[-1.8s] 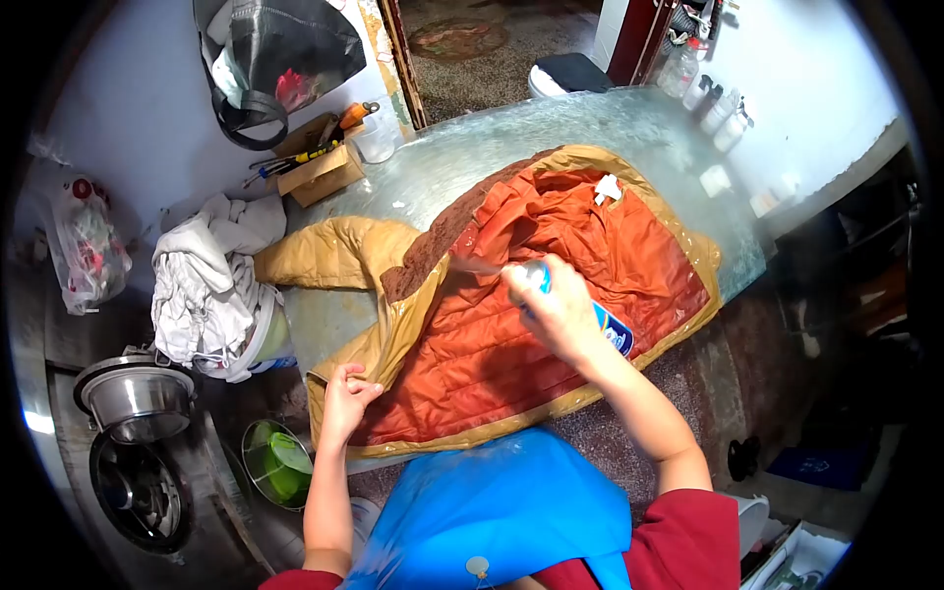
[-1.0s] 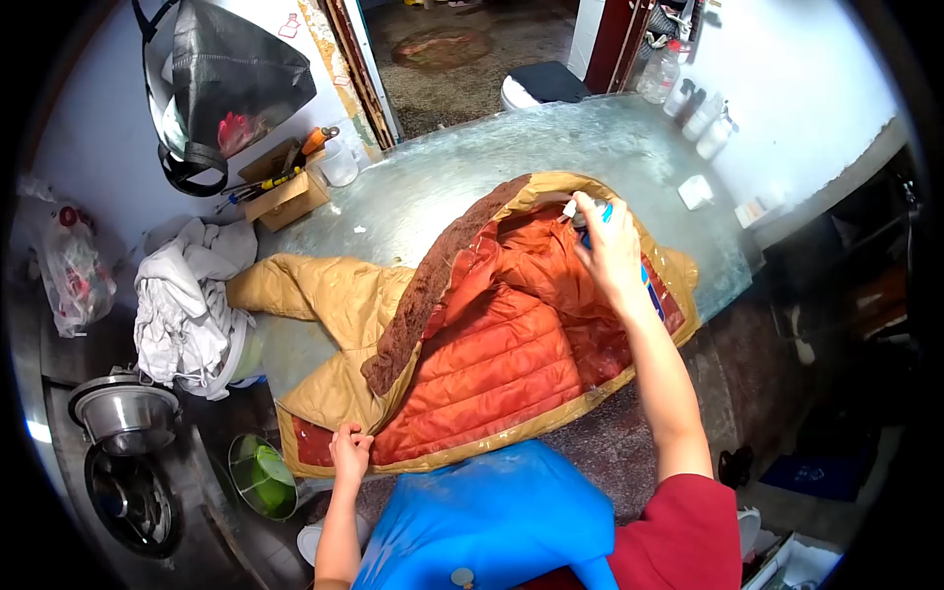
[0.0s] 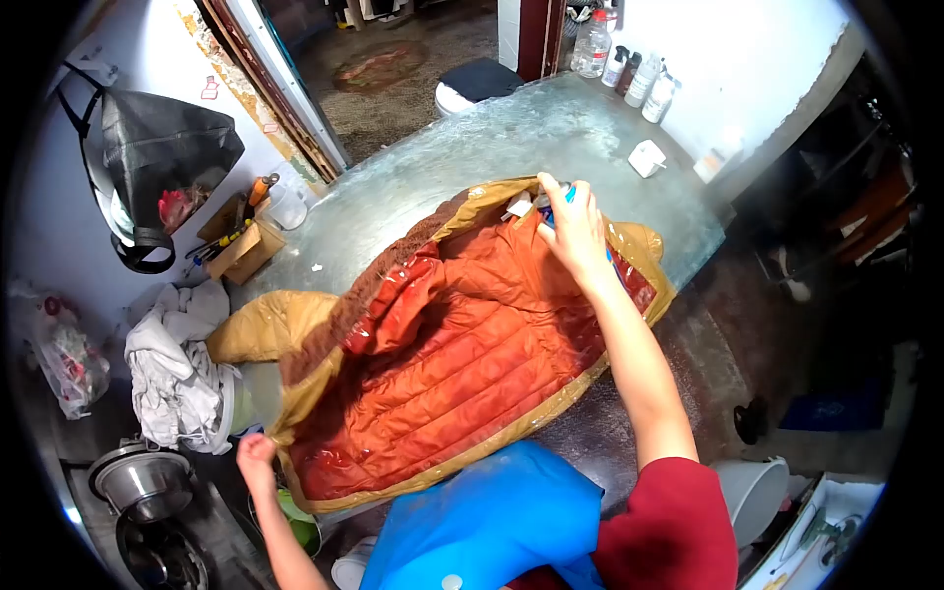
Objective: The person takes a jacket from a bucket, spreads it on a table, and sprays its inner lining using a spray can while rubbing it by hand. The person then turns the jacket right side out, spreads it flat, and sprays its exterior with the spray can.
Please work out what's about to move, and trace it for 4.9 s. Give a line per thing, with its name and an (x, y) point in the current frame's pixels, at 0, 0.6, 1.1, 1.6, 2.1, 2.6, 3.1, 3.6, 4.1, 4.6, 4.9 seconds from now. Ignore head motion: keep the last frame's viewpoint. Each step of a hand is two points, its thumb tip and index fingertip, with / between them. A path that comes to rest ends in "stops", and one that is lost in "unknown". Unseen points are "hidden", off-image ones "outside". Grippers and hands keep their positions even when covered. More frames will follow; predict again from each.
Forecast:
tan puffer jacket with orange lining: (450, 336) (430, 332) (438, 331) (425, 341) (426, 345) (413, 345) (412, 354) (435, 359) (456, 352) (450, 316) (503, 284)
blue spray can: (587, 236) (546, 240) (624, 252) (530, 242) (588, 270) (505, 292) (557, 334) (604, 375) (644, 415) (683, 453) (723, 341)
left hand: (270, 441)/(262, 435) (230, 349)/(217, 342) (237, 358)/(227, 350) (239, 343)/(234, 332) (247, 361)/(237, 344) (249, 363)/(237, 346) (268, 401)/(257, 382) (381, 425)/(373, 415) (441, 347)/(434, 337) (358, 148)/(355, 142) (568, 203)/(582, 191)
right hand: (546, 225)/(544, 177) (493, 224)/(481, 180) (590, 233)/(594, 192) (514, 253)/(505, 203) (564, 256)/(562, 212) (488, 298)/(473, 252) (528, 301)/(532, 252) (589, 342)/(608, 298) (644, 384)/(675, 348) (690, 421)/(726, 392) (721, 317)/(756, 290)

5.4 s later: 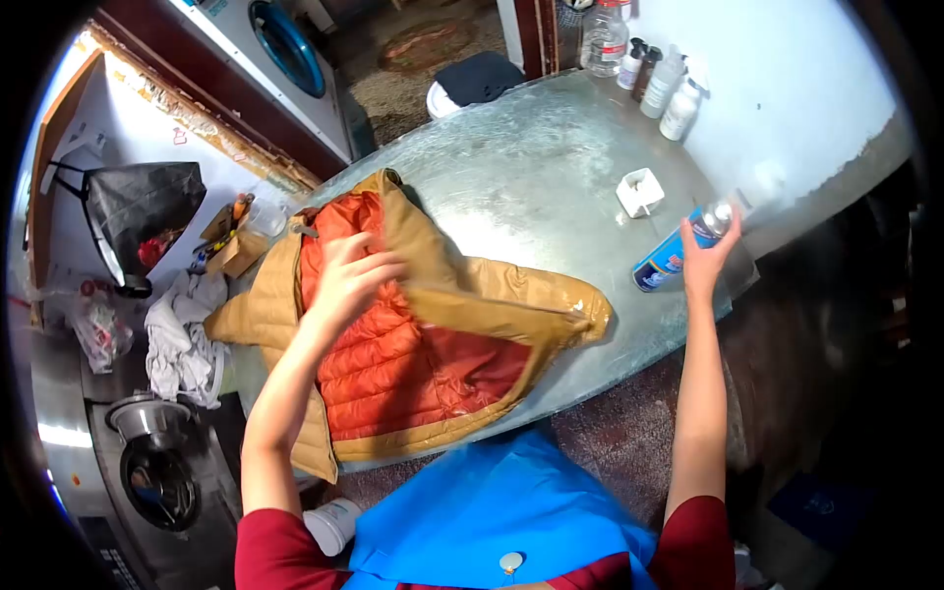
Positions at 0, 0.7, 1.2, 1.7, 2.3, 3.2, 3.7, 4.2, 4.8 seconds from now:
tan puffer jacket with orange lining: (383, 324) (354, 319) (359, 313) (363, 308) (353, 293) (384, 322) (374, 342) (361, 356) (366, 363)
blue spray can: (683, 248) (665, 253) (656, 232) (579, 160) stops
left hand: (382, 274)/(394, 270) (368, 332)/(365, 314) (411, 247)/(411, 234) (345, 208)/(342, 208) (302, 250)/(305, 253) (445, 443)/(432, 429) (514, 459)/(514, 449) (324, 459)/(314, 445) (318, 457)/(307, 447)
right hand: (685, 222)/(733, 205) (640, 306)/(666, 285) (632, 244)/(669, 215) (565, 178)/(592, 148) (599, 257)/(601, 245) (519, 280)/(495, 269) (488, 352)/(472, 334) (467, 458)/(447, 441) (510, 440)/(518, 427)

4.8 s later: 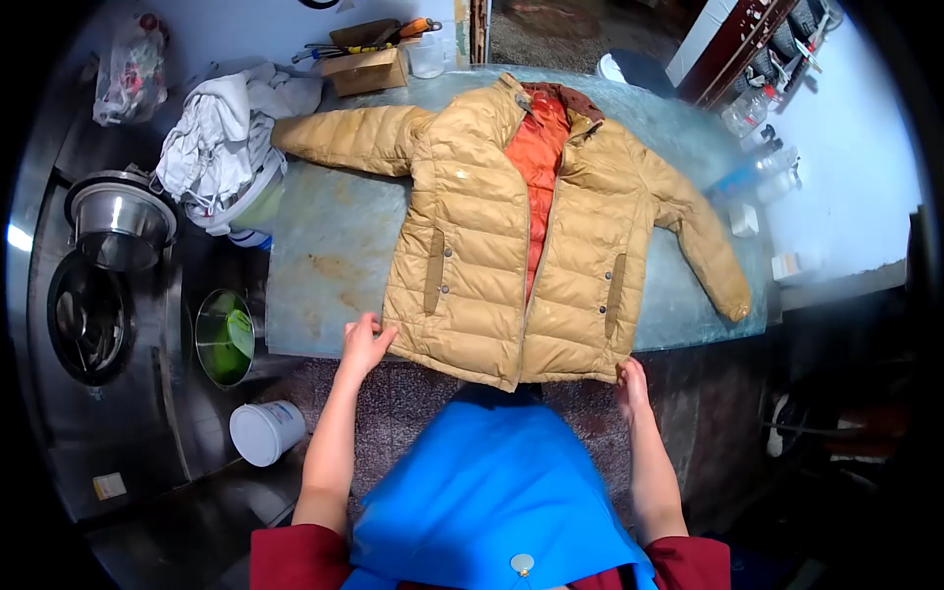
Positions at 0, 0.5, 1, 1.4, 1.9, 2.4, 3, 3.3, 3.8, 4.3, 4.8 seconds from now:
tan puffer jacket with orange lining: (524, 236) (540, 241) (530, 240) (521, 249) (522, 230) (524, 235) (533, 232) (531, 224) (522, 225) (530, 217) (542, 234)
left hand: (391, 329)/(375, 314) (417, 386)/(411, 384) (523, 169)/(512, 151) (504, 153)/(497, 155) (504, 114)/(507, 99) (324, 151)/(330, 159) (308, 271)/(310, 274) (344, 219)/(335, 211) (285, 276)/(277, 273) (252, 277)/(252, 262) (288, 287)/(282, 275)
right hand: (621, 364)/(626, 355) (652, 371)/(674, 353) (588, 160)/(596, 160) (578, 141)/(577, 140) (565, 138)/(575, 118) (513, 337)/(484, 308) (512, 320)/(506, 311) (448, 121)/(454, 99) (451, 157)/(453, 128) (491, 347)/(494, 299) (508, 373)/(507, 343)

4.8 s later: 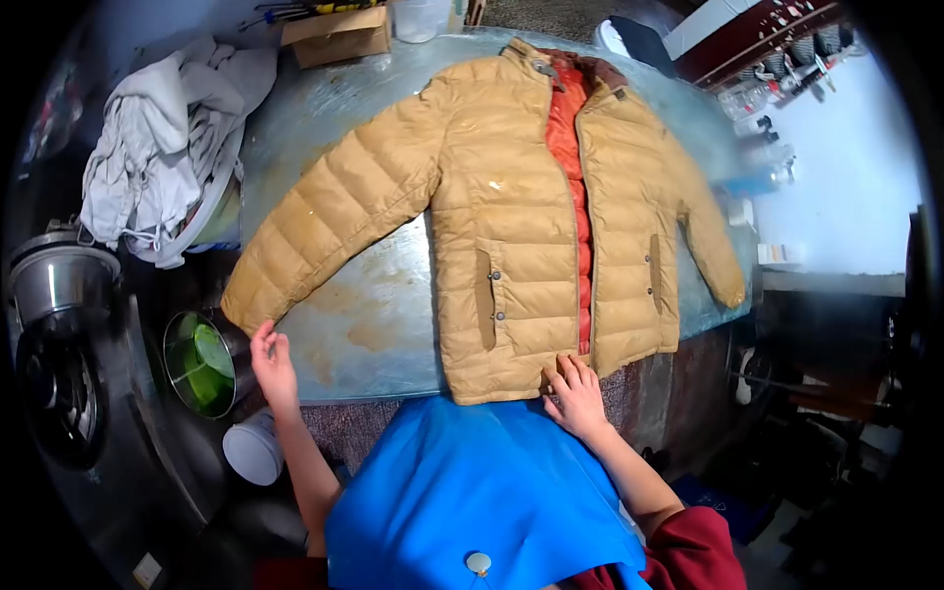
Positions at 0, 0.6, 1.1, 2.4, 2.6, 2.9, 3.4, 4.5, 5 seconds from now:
blue spray can: (749, 183) (749, 183) (746, 185) (730, 277) (724, 252) (699, 250) (717, 211) (699, 236) (710, 250)
left hand: (280, 336)/(268, 322) (454, 384)/(450, 377) (475, 469)/(459, 462) (462, 468)/(453, 462) (463, 471)/(454, 464) (456, 475)/(448, 469) (454, 484)/(445, 479) (458, 478)/(449, 472) (452, 473)/(443, 468)
right hand: (550, 398)/(549, 370) (739, 274)/(757, 255) (759, 169)/(783, 168) (747, 254)/(763, 206) (739, 238)/(772, 218) (699, 260)/(738, 241) (719, 178)/(736, 143) (695, 220)/(695, 174) (705, 236)/(707, 188)

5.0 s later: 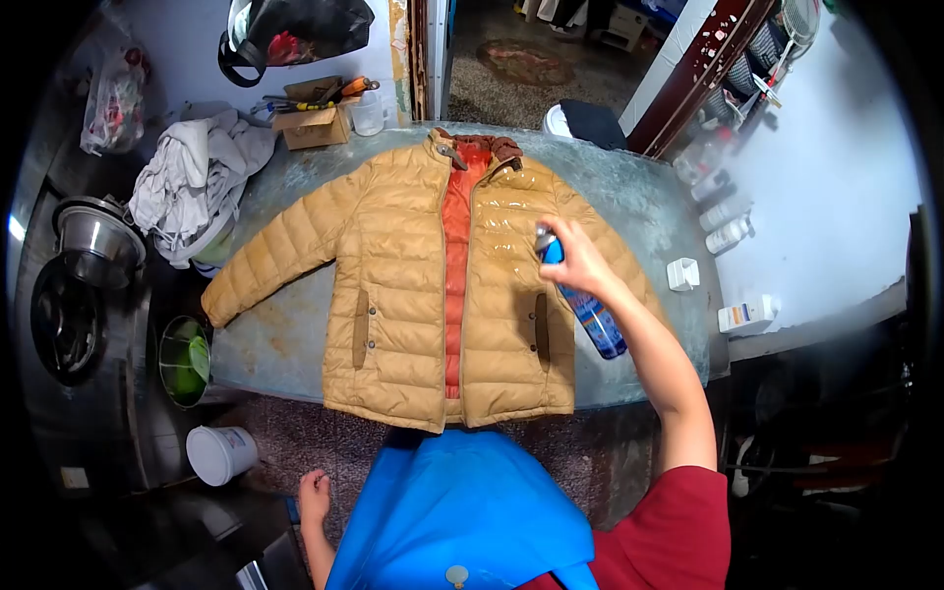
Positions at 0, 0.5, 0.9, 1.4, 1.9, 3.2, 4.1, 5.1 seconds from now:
blue spray can: (581, 295) (605, 315) (632, 344) (615, 409) (625, 460) (601, 491) (534, 476) (548, 434)
left hand: (326, 480)/(322, 475) (328, 484)/(324, 477) (328, 479)/(324, 473) (328, 469)/(325, 462) (328, 460)/(326, 453) (334, 469)/(333, 462) (326, 464)/(325, 456) (326, 450)/(324, 443)
right hand: (546, 272)/(543, 224) (579, 282)/(585, 233) (606, 306)/(615, 261) (590, 377)/(597, 331) (607, 430)/(623, 388) (589, 463)/(613, 427) (519, 447)/(541, 411) (539, 398)/(565, 362)

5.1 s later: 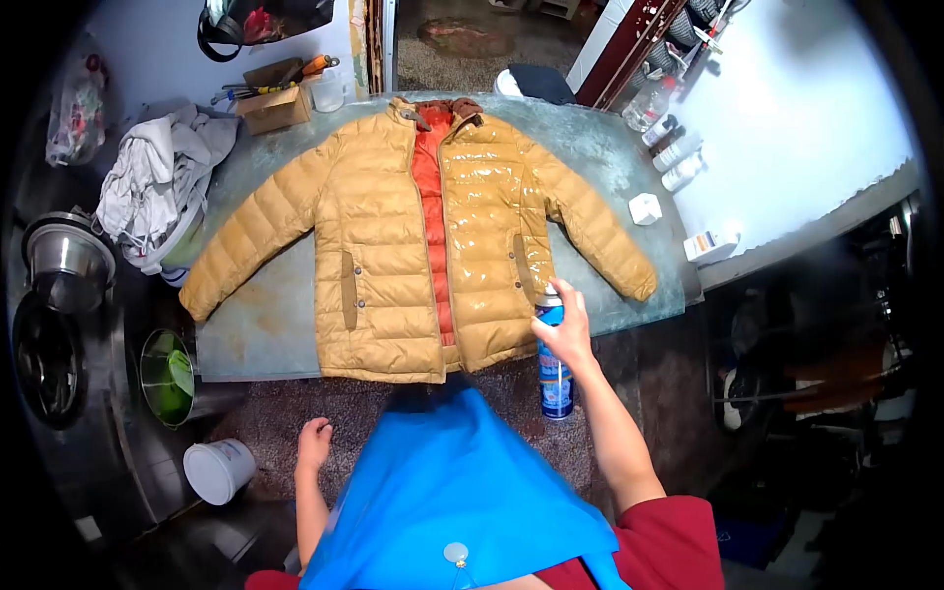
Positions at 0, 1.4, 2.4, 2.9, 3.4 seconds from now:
blue spray can: (553, 354) (648, 321) (547, 380) (638, 352) (688, 316)
left hand: (330, 427)/(326, 421) (331, 418)/(327, 411) (333, 447)/(330, 441) stops
right hand: (538, 320)/(556, 281) (624, 314)/(673, 289) (541, 393)/(543, 354) (598, 351)/(635, 321) (647, 315)/(689, 290)

